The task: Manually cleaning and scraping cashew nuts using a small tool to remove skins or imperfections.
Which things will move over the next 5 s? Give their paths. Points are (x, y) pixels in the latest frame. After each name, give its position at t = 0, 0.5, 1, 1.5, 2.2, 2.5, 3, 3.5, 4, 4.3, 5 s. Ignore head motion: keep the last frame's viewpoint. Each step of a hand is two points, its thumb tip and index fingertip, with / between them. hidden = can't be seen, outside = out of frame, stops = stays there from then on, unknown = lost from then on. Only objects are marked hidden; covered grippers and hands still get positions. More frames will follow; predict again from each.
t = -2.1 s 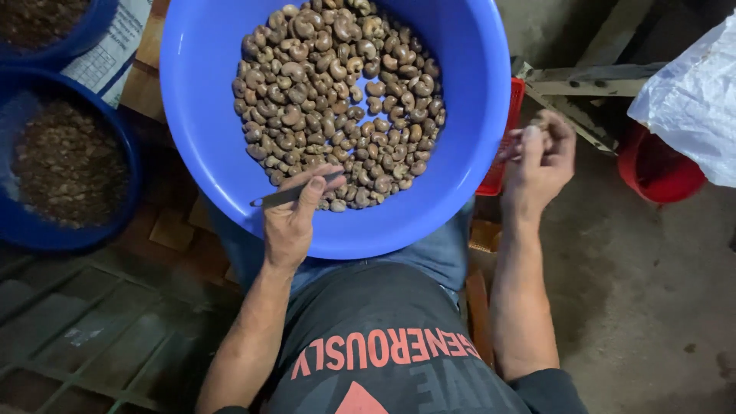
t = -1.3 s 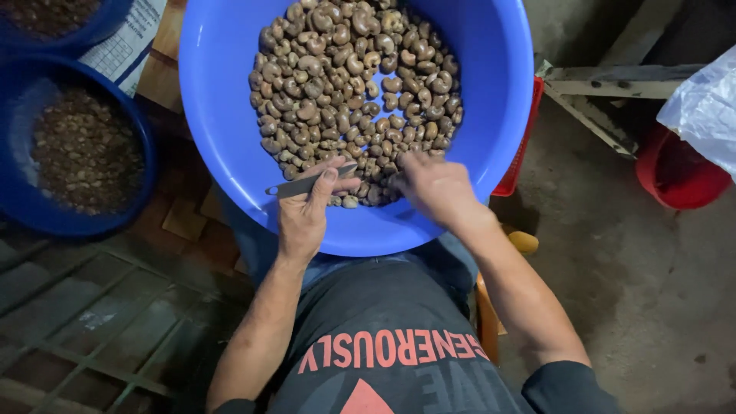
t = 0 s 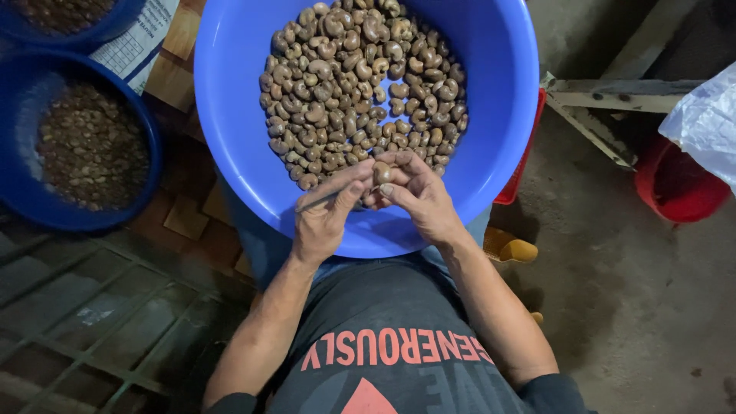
small metal scraping knife: (327, 198) (327, 196) (324, 194) (322, 187) (317, 183) (280, 192) (286, 189) (313, 199) (328, 202) (335, 201) (325, 201)
brown cashew nut: (382, 173) (381, 175) (380, 174) (588, 134) hidden hidden hidden hidden hidden hidden hidden
brown cashew nut: hidden hidden hidden hidden hidden hidden hidden (363, 170) (379, 170) (385, 172) (378, 175)
left hand: (357, 183)/(368, 167) (356, 181)/(368, 169) (351, 177)/(365, 165) (346, 181)/(356, 168) (337, 172)/(351, 158) (296, 180)/(310, 158) (301, 178)/(318, 160) (337, 181)/(353, 164) (358, 187)/(371, 172) (364, 185)/(377, 170) (354, 185)/(368, 167)
right hand: (382, 187)/(380, 158) (385, 185)/(378, 155) (386, 183)/(375, 161) (576, 142)/(598, 127) (546, 105)/(547, 89) (348, 132)/(343, 103) (343, 183)/(347, 174) (369, 171)/(354, 155) (385, 182)/(374, 162) (393, 179)/(380, 164) (386, 186)/(377, 162)

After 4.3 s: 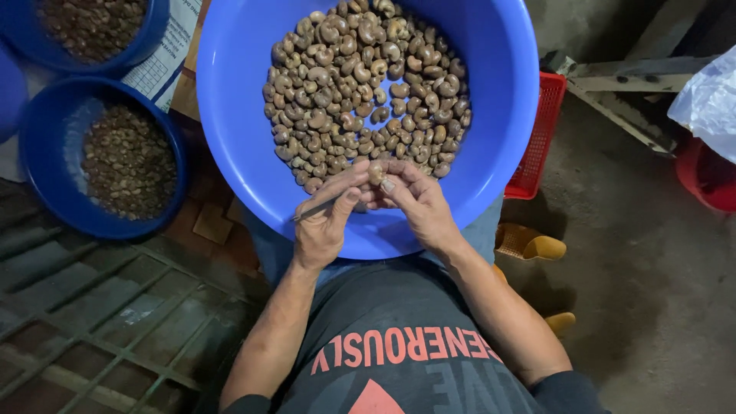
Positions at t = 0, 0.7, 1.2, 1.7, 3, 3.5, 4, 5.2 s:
small metal scraping knife: (328, 204) (318, 204) (319, 209) (320, 206) (302, 187) (278, 193) (278, 196) (304, 203)
left hand: (355, 188)/(368, 172) (345, 188)/(358, 169) (349, 191)/(359, 173) (345, 190)/(357, 174) (323, 173)/(339, 163) (287, 178)/(309, 160) (289, 184)/(306, 166) (328, 189)/(345, 172)
right hand: (386, 180)/(374, 165) (379, 188)/(371, 164) (381, 186)/(376, 162) (373, 187)/(361, 181) (559, 153)/(553, 157) (342, 187)/(340, 177) (351, 194)/(354, 184) (356, 186)/(355, 160)

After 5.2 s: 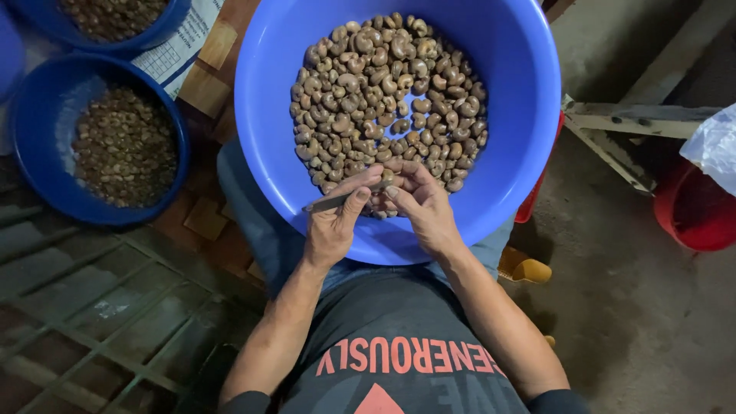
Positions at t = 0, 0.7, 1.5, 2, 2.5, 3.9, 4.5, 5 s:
small metal scraping knife: (339, 200) (341, 204) (346, 198) (345, 195) (341, 194) (295, 189) (329, 201) (343, 202)
brown cashew nut: (389, 183) (388, 183) (394, 181) (403, 174) (397, 182) hidden hidden hidden
left hand: (365, 188)/(381, 174) (369, 190)/(385, 177) (376, 184)/(389, 170) (372, 183)/(389, 172) (360, 181)/(377, 171) (312, 172)/(330, 156) (356, 185)/(370, 172) (376, 192)/(389, 177)
right hand: (388, 188)/(387, 164) (384, 197)/(387, 168) (389, 194)/(399, 170) (400, 186)/(414, 164) (396, 196)/(403, 170) (358, 163)/(355, 153) (373, 195)/(374, 164) (388, 194)/(390, 165)

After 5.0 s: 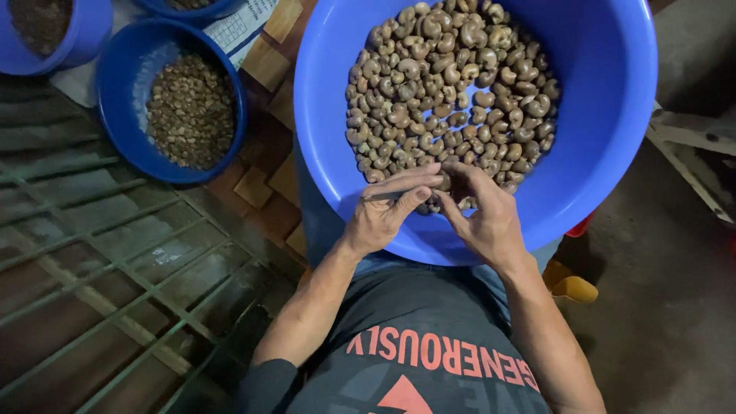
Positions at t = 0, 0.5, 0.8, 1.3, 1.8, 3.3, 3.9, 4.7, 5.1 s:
small metal scraping knife: (392, 194) (387, 188) (382, 189) (382, 188) (386, 191) (349, 175) (331, 183) (355, 176) (381, 188)
brown cashew nut: hidden hidden hidden hidden hidden hidden hidden (412, 153) (440, 169)
left hand: (427, 189)/(443, 175) (418, 179)/(435, 167) (416, 184)/(433, 171) (412, 177)/(431, 170) (419, 183)/(436, 172) (367, 166)/(386, 157) (346, 172)/(366, 154) (370, 167)/(388, 151) (404, 181)/(425, 165)
right hand: (438, 191)/(445, 163) (436, 190)/(449, 168) (434, 186)/(448, 163) (434, 191)/(450, 171) (436, 194)/(450, 171) (694, 191)/(682, 179) (397, 166)/(402, 156) (418, 139)/(415, 128) (436, 182)/(436, 151)

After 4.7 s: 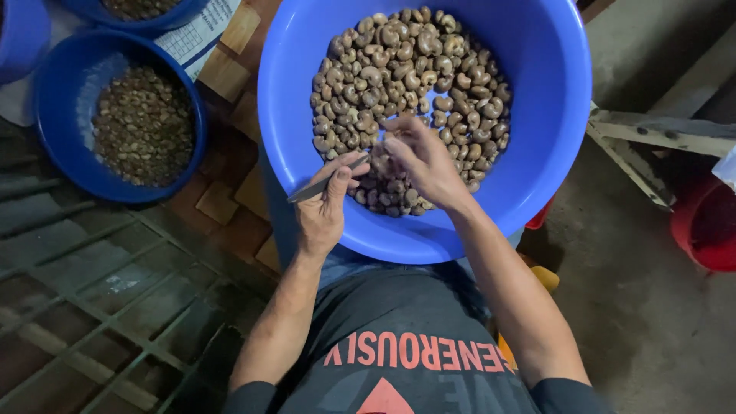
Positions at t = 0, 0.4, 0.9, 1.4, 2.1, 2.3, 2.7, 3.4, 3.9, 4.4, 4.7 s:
small metal scraping knife: (327, 181) (353, 191) (357, 199) (363, 199) (359, 191) (360, 190) (353, 181) (327, 184) (322, 185) (356, 191) (359, 198)
brown cashew nut: (381, 155) (409, 169) (410, 181) (411, 181) (413, 180) (419, 181) hidden hidden hidden hidden hidden
left hand: (341, 171)/(358, 154) (376, 182)/(395, 165) (384, 192)/(401, 181) (394, 190)/(407, 181) (389, 181)/(403, 171) (388, 179)/(405, 171) (372, 169)/(388, 160) (351, 176)/(363, 165) (344, 175)/(359, 160) (388, 180)/(402, 168) (395, 190)/(408, 178)
right hand: (386, 141)/(382, 131) (406, 182)/(405, 152) (401, 196)/(407, 163) (401, 192)/(412, 163) (403, 191)/(420, 167) (412, 189)/(429, 165) (565, 176)/(570, 175) (437, 113)/(433, 95) (378, 145)/(385, 134) (408, 191)/(410, 154) (412, 195)/(418, 158)

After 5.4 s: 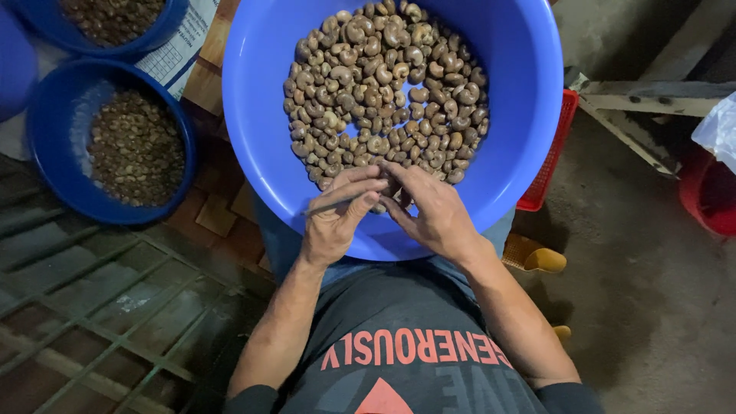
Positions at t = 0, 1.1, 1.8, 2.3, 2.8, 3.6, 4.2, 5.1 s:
small metal scraping knife: (338, 204) (341, 201) (342, 206) (326, 190) (300, 184) (299, 182) (318, 195) (322, 197)
brown cashew nut: (388, 182) (390, 181) (393, 188) (603, 143) hidden hidden hidden hidden
left hand: (371, 193)/(382, 180) (369, 186)/(381, 172) (377, 190)/(388, 176) (352, 179)/(364, 167) (324, 172)/(334, 157) (317, 170)/(332, 154) (350, 178)/(361, 160) (360, 185)/(373, 172)
right hand: (381, 195)/(382, 164) (382, 193)/(394, 162) (394, 193)/(378, 174) (593, 141)/(592, 135) (598, 147)/(588, 146) (364, 155)/(369, 149) (378, 180)/(371, 151) (376, 193)/(384, 166)

